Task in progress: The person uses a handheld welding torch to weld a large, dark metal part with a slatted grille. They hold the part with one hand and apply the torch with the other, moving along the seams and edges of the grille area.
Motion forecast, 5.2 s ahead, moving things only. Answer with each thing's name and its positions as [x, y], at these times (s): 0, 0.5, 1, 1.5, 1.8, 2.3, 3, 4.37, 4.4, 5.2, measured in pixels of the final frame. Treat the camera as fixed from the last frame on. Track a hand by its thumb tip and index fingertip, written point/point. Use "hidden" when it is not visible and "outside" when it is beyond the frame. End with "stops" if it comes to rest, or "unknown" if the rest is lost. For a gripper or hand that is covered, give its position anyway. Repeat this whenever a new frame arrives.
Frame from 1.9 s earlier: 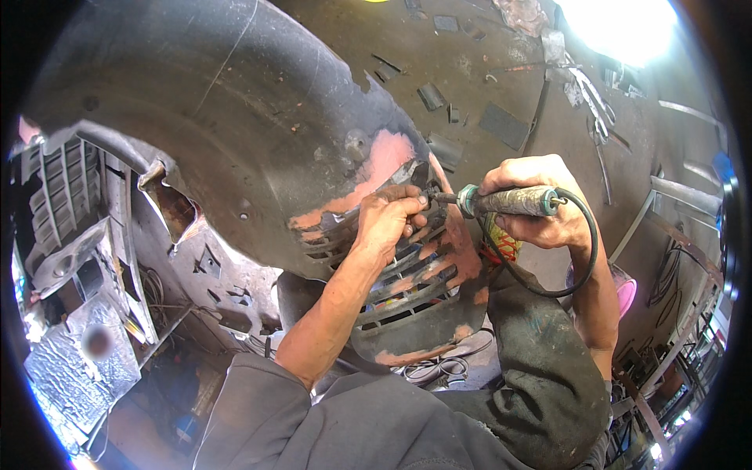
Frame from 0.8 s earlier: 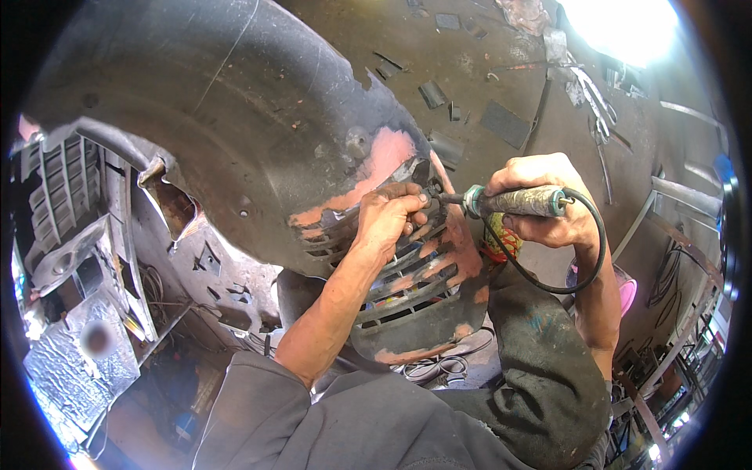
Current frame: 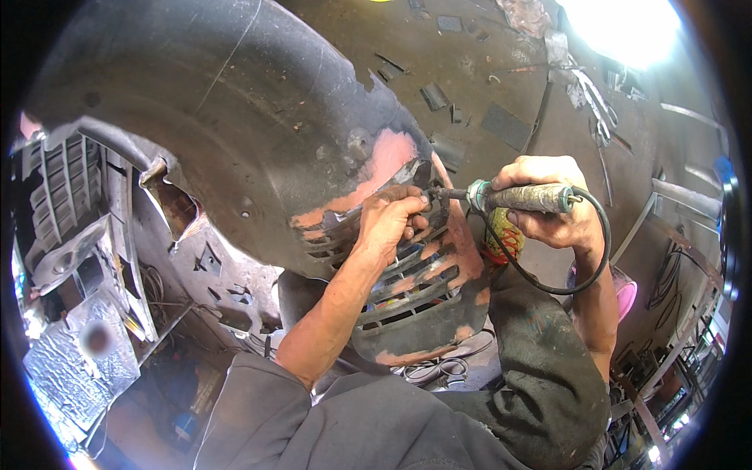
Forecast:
corded soldering iron with green collar: [515, 197] [511, 197] [511, 197] [507, 197] [503, 198] [502, 200] [503, 206] [507, 214] [507, 212] [614, 181]
small dark plastic filler strip: [429, 197] [427, 197] [429, 199] [427, 197] [427, 197] [428, 197] [427, 197] [429, 201] [429, 200] [430, 82]
left hand: [422, 201]/[418, 195] [419, 201]/[419, 196] [420, 201]/[418, 196] [421, 202]/[420, 197] [420, 202]/[421, 197] [420, 201]/[421, 197] [422, 201]/[423, 198] [423, 203]/[422, 202] [423, 203]/[423, 201] [426, 85]/[421, 76]
right hand: [516, 220]/[501, 188] [511, 214]/[497, 189] [507, 211]/[496, 190] [505, 213]/[493, 189] [502, 215]/[489, 189] [502, 218]/[487, 190] [509, 228]/[488, 195] [513, 240]/[495, 201] [513, 239]/[495, 200] [607, 200]/[617, 168]

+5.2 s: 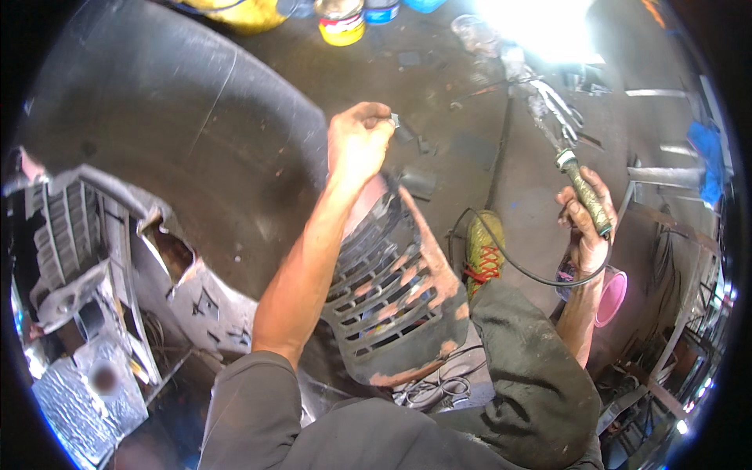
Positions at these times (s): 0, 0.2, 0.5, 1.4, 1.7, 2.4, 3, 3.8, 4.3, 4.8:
corded soldering iron with green collar: [578, 182] [580, 204] [574, 226] [597, 367] [592, 408] [602, 285] [605, 266] [556, 328] [492, 318] [492, 295]
left hand: [391, 124]/[387, 115] [415, 105]/[406, 101] [408, 97]/[398, 93] [281, 332]/[292, 324] [329, 280]/[343, 275] [359, 228]/[368, 225] [378, 196]/[373, 189] [421, 160]/[419, 155] [416, 176]/[418, 170] [413, 178]/[415, 170]
right hand: [573, 202]/[581, 169] [577, 229]/[583, 193] [575, 246]/[581, 217] [587, 395]/[613, 349] [574, 434]/[607, 403] [595, 303]/[616, 254] [602, 280]/[606, 239] [552, 328]/[547, 323] [482, 346]/[499, 323] [488, 340]/[495, 296]

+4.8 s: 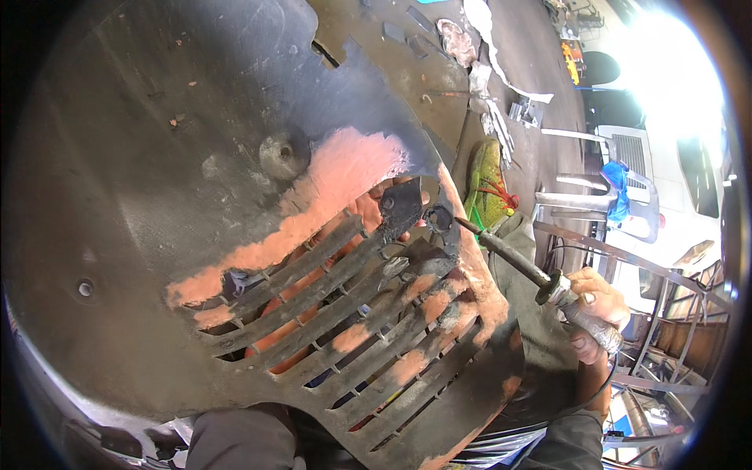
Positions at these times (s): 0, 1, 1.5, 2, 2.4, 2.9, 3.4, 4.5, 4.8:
corded soldering iron with green collar: [568, 303] [601, 290] [594, 291] [593, 308] [584, 325] [585, 321] [582, 322] [568, 319] [582, 332]
left hand: [377, 167]/[378, 158] [385, 175]/[391, 163] [395, 171]/[401, 150] [380, 171]/[386, 153] [375, 176]/[380, 160] [376, 177]/[379, 165] [373, 168]/[374, 158] [375, 347]/[362, 313] [355, 466]/[376, 450]
right hand: [569, 352]/[582, 301] [591, 324]/[616, 292] [587, 320]/[611, 293] [585, 341]/[608, 315] [576, 365]/[601, 329] [579, 374]/[606, 324] [567, 349]/[599, 327] [552, 340]/[580, 330] [574, 346]/[599, 342]

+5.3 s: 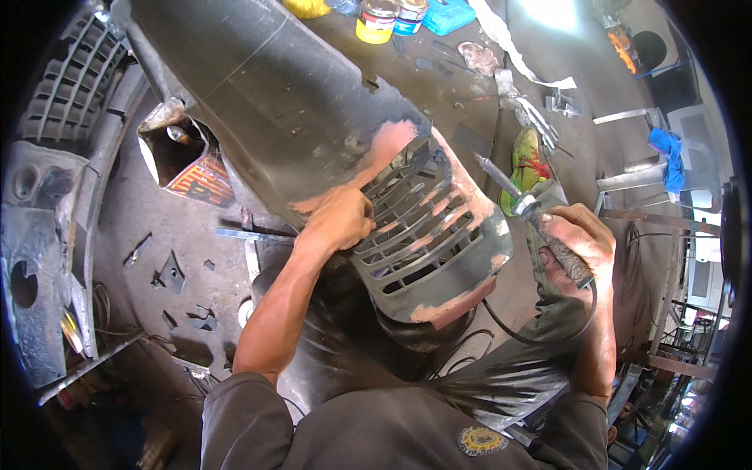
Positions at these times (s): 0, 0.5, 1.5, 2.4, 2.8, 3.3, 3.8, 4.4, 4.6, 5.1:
corded soldering iron with green collar: [539, 220] [550, 224] [593, 236] [509, 188] [496, 190] [495, 191] [499, 185] stops
left hand: [369, 227]/[368, 217] [349, 256]/[353, 244] [346, 304]/[344, 296] [418, 169]/[413, 171] [420, 171]/[417, 175] [424, 176]/[418, 178] stops
right hand: [547, 251]/[546, 222] [560, 250]/[556, 222] [603, 266]/[601, 235] [524, 217]/[516, 183] [509, 214]/[503, 182] [505, 218]/[502, 183] [504, 211]/[509, 177] [505, 203]/[509, 171] stops

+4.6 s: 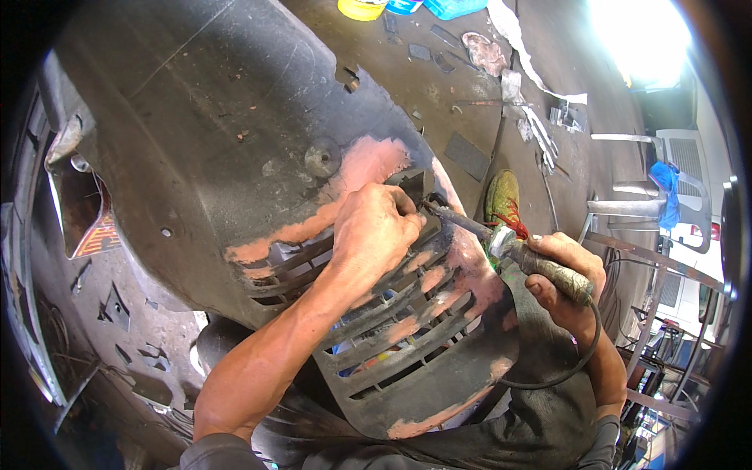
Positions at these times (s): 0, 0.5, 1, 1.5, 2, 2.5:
left hand: [418, 220]/[406, 216] [418, 220]/[408, 218] [419, 220]/[407, 217] [335, 418]/[334, 402] [321, 362]/[320, 354] [282, 283]/[305, 272]

